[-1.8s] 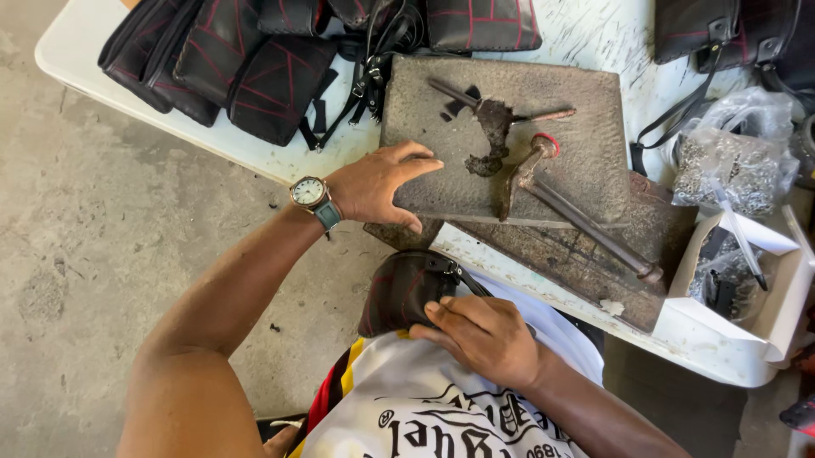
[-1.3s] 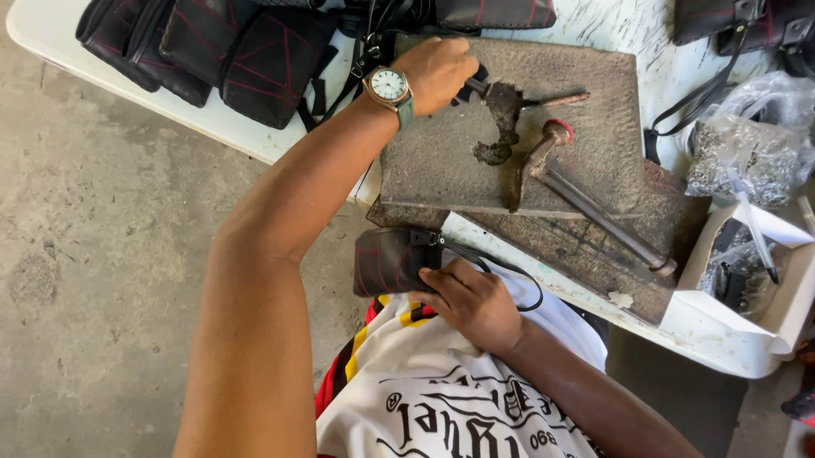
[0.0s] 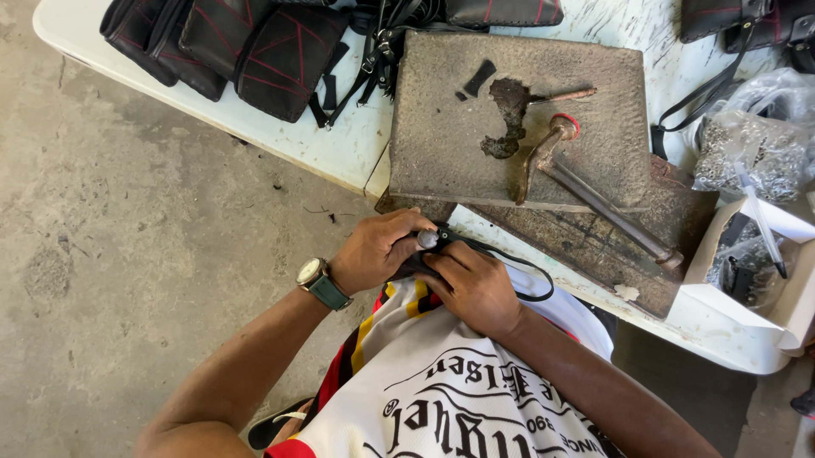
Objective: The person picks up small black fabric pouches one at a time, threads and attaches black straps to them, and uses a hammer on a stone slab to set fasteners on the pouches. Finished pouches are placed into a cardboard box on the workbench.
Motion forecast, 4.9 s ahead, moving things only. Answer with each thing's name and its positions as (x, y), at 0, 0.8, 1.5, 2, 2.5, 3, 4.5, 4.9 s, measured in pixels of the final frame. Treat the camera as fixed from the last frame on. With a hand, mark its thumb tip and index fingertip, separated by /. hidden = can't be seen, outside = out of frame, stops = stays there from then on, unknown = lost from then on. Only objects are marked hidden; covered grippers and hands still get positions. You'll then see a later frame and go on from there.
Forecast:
black red-stitched pouch with wrist strap: (418, 258) (419, 254) (422, 260) (423, 258) (423, 259) (426, 263) (431, 279) (427, 276)
metal hammer with red-rimmed head: (583, 191) (583, 191) (582, 177) (621, 163) (619, 168) (645, 194) stops
thick metal setter rod: (427, 239) (410, 216) (431, 238) (430, 234) stops
left hand: (421, 239)/(427, 226) (422, 231)/(422, 218) (427, 241)/(432, 220) (429, 238)/(431, 220) (427, 243)/(433, 228) (427, 252)/(431, 236) (423, 262)/(413, 251) (415, 255)/(408, 251)
right hand: (419, 280)/(428, 263) (423, 274)/(433, 262) (595, 203)/(607, 180) (595, 197)/(619, 200) (626, 187)/(647, 157) (456, 45)/(500, 39) outside outside

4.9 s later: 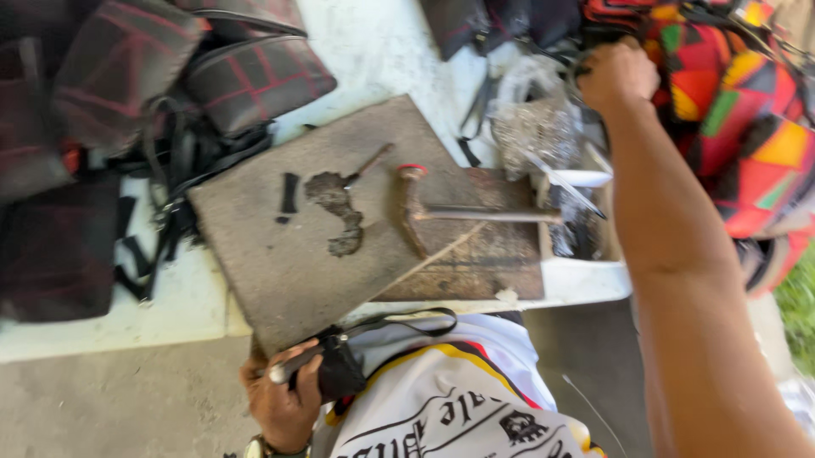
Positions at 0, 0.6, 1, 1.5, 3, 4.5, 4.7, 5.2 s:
black red-stitched pouch with wrist strap: (334, 369) (314, 370) (332, 361) (332, 363) (319, 365) (321, 354) stops
metal hammer with red-rimmed head: (465, 212) (465, 212) (465, 212) (465, 212) (465, 212) (570, 210) (399, 220) (417, 216)
thick metal setter rod: (290, 366) (259, 360) (292, 344) (300, 339) (281, 340) (309, 323) (305, 330) (311, 333)
small yellow object: (665, 132) outside hidden hidden hidden hidden hidden hidden
left hand: (311, 356)/(303, 357) (292, 345)/(284, 341) (314, 343)/(309, 339) (323, 341)/(316, 336) (304, 348)/(298, 336) (316, 338)/(310, 315) (321, 338)/(311, 315) (318, 341)/(310, 325)
right hand: (576, 72)/(588, 50) (788, 168)/outside (575, 454)/(590, 434) outside/(487, 447) (345, 384)/(329, 356) (509, 264)/(518, 230) (420, 236)/(421, 213) (420, 320)/(419, 279)

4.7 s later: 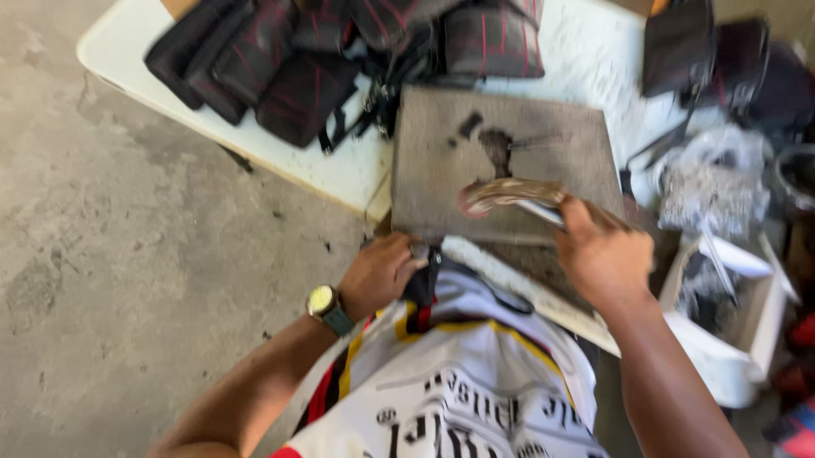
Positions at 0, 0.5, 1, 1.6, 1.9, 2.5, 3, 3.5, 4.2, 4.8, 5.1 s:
black red-stitched pouch with wrist strap: (420, 277) (418, 279) (417, 276) (408, 280) (428, 295) (403, 272) (411, 272) (413, 276) (414, 271) (413, 279) (414, 278)
metal hammer with red-rimmed head: (541, 204) (561, 207) (561, 207) (561, 207) (561, 207) (561, 207) (561, 207) (561, 207) (560, 214) (559, 219) (572, 232)
thick metal setter rod: (418, 247) (421, 251) (418, 262) (431, 267) (438, 270) (295, 220) (408, 230) (416, 240) (427, 243) (415, 245) (414, 243)
left hand: (426, 260)/(428, 239) (421, 262)/(422, 247) (423, 269)/(425, 251) (436, 268)/(449, 253) (427, 265)/(442, 248) (316, 237)/(316, 227) (424, 252)/(421, 239) (422, 261)/(423, 245) (426, 257)/(426, 240) (419, 261)/(423, 252) (416, 260)/(419, 251)
right hand: (553, 226)/(565, 207) (509, 299)/(528, 264) (484, 174)/(481, 174) (388, 236)/(391, 181) (432, 327)/(449, 282) (419, 311)/(409, 282) (416, 315)/(403, 294) (486, 264)/(488, 236) (761, 206)/(785, 169) (567, 240)/(571, 209) (512, 276)/(494, 253)

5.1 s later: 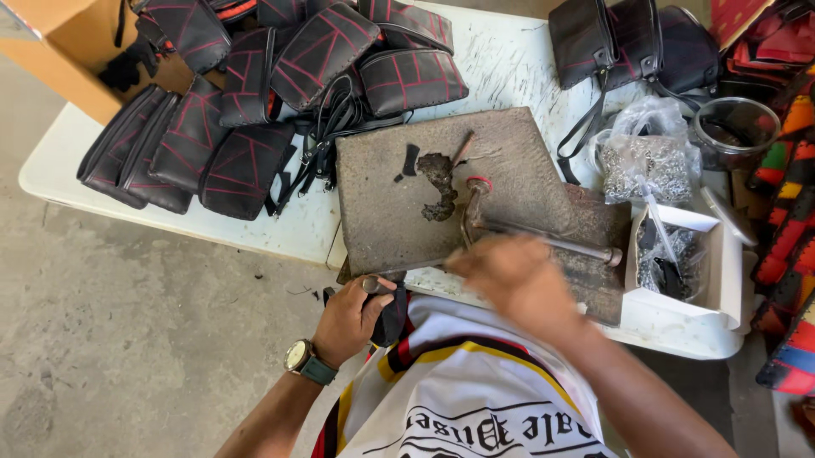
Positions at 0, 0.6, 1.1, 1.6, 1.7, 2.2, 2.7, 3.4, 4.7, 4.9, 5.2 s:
black red-stitched pouch with wrist strap: (387, 316) (409, 322) (472, 187) (525, 152) (531, 150) (462, 114) (391, 88) (437, 118) (536, 39) stops
thick metal setter rod: (372, 285) (383, 194) hidden hidden hidden hidden (393, 187) stops
left hand: (385, 297)/(386, 287) (380, 215)/(378, 202) (454, 214)/(455, 152) (516, 171)/(522, 127) (518, 160)/(514, 116) (426, 105)/(450, 65) (326, 67)/(360, 35) (339, 78)/(353, 61) (404, 50)/(396, 37) (395, 20)/outside (426, 45)/outside
right hand: (475, 292)/(451, 275) (464, 348)/(454, 334) (561, 210)/(580, 192) (643, 203)/(630, 134) (619, 174)/(610, 132) (516, 186)/(577, 102) (619, 182)/(605, 175) (742, 164)/(688, 177) (542, 65)/(553, 43) (486, 101)/(492, 66) (454, 88)/(479, 74)

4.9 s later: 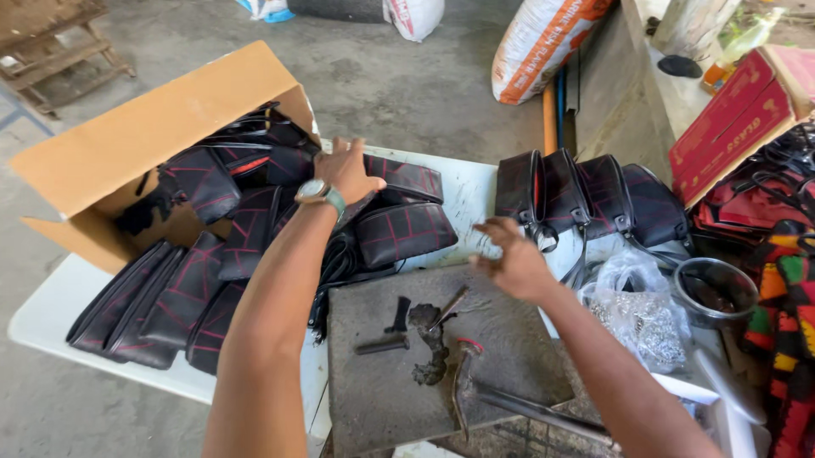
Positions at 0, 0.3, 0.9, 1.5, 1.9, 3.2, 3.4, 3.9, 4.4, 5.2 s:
black red-stitched pouch: (405, 233) (405, 233) (433, 195) (416, 199) (435, 233) (505, 358) (532, 366) (534, 377) (532, 360) (535, 359)
black red-stitched pouch: (402, 178) (411, 181) (473, 102) hidden hidden hidden hidden hidden hidden hidden
clear white pen: outside outside outside outside outside outside outside outside (732, 443) outside
left hand: (388, 182)/(365, 136) (417, 200)/(405, 132) (435, 141)/(425, 77) (278, 218)/(205, 202) (361, 254)/(356, 217) (499, 412)/(490, 372) (518, 445)/(535, 390) (548, 388)/(542, 375) (516, 377)/(529, 355) (511, 353)/(518, 358)
right hand: (473, 256)/(477, 224) (443, 235)/(467, 217) (467, 192)/(473, 178) (457, 179)/(466, 161) (492, 252)/(500, 228) (509, 381)/(513, 353) (525, 412)/(548, 396) (638, 411)/(672, 402) (654, 403)/(673, 396) (607, 403)/(623, 393)

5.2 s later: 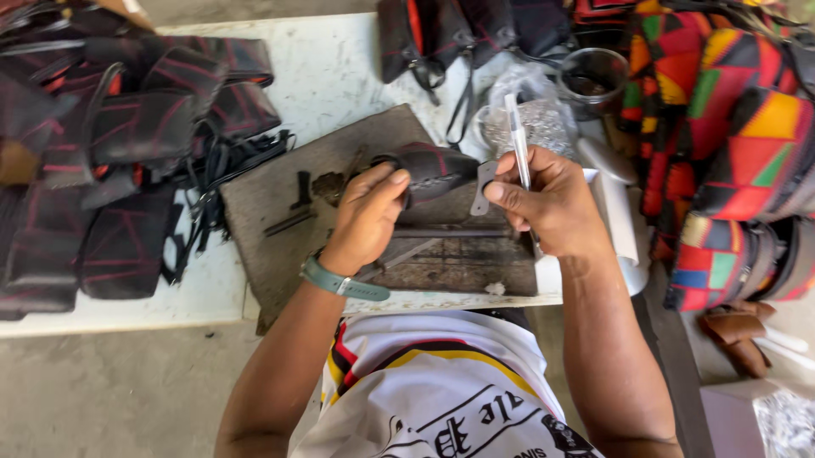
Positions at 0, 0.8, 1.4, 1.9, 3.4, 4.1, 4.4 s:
black red-stitched pouch: (420, 172) (417, 166) (425, 163) (424, 162) (408, 168) stops
clear white pen: (521, 159) (436, 162) (520, 197) (507, 194) hidden hidden (435, 285)
small gray template tab with holes: (483, 188) (434, 175) (416, 168) (412, 167) (437, 175) (421, 176) (428, 173)
left hand: (400, 175)/(408, 179) (436, 183)/(438, 182) (417, 170)/(406, 184) (415, 166)/(411, 172) (438, 185)/(435, 183) (422, 171)/(413, 174) (431, 169)/(420, 173)
right hand: (491, 190)/(504, 177) (466, 179)/(472, 169) (552, 172)/(509, 189) (540, 173)/(523, 182) (457, 183)/(475, 177) (459, 217)/(477, 206) (450, 215)/(462, 209)

